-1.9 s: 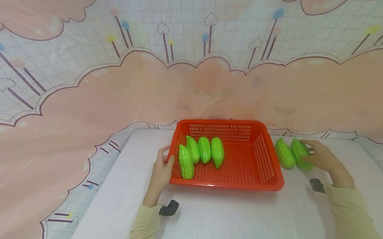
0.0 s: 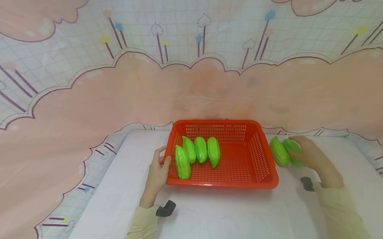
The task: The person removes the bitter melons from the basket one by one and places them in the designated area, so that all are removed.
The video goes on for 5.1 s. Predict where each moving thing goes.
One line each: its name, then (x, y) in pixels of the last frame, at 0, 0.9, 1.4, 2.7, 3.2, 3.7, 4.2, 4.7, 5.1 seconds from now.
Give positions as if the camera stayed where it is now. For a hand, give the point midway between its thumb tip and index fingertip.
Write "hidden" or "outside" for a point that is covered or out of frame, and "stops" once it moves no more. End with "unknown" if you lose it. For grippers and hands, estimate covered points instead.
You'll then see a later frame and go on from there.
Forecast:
right hand: (284, 145) (275, 142) (270, 142) (254, 139) (249, 139) (243, 140) (236, 140) (231, 142) (228, 142)

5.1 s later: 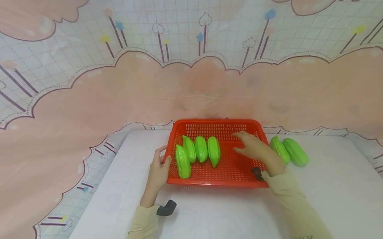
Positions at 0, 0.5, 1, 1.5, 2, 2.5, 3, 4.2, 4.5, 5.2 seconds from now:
green bitter melon: (214, 151) (214, 151) (214, 151) (214, 151) (214, 151) (214, 151) (214, 152) (221, 150) (222, 148) (231, 146)
right hand: (229, 142) (222, 142) (216, 142) (213, 141) (209, 142) (208, 143) (207, 143) (214, 142) (215, 141) (225, 139)

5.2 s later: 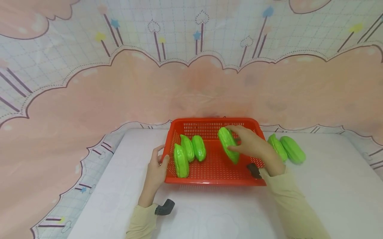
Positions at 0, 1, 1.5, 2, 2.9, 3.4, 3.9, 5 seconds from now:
green bitter melon: (229, 145) (244, 139) (251, 138) (260, 137) (278, 138) (286, 140) (293, 142) (309, 144)
right hand: (223, 138) (238, 134) (244, 131) (252, 130) (271, 130) (278, 133) (284, 135) (304, 138)

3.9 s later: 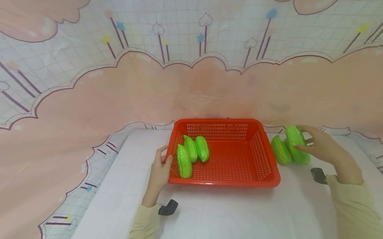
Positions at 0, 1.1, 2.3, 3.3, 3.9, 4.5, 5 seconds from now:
green bitter melon: (297, 144) (313, 146) (314, 151) stops
right hand: (289, 137) (308, 140) (310, 143) (306, 145) (306, 143) (299, 137) (288, 137)

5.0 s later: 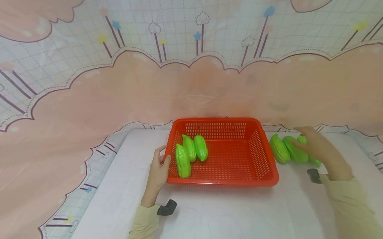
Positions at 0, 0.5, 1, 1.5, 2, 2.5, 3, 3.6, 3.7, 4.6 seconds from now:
right hand: (287, 135) (278, 135) (271, 137) (263, 136) (256, 137) (252, 136) (246, 136) (238, 136) (237, 136) (229, 138)

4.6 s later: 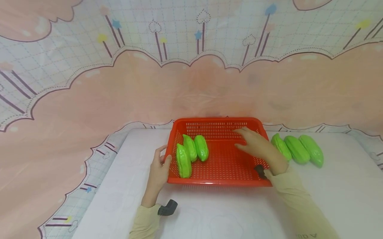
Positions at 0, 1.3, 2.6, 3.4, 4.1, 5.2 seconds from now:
right hand: (230, 137) (216, 141) (202, 140) (196, 141) (196, 143) (201, 139)

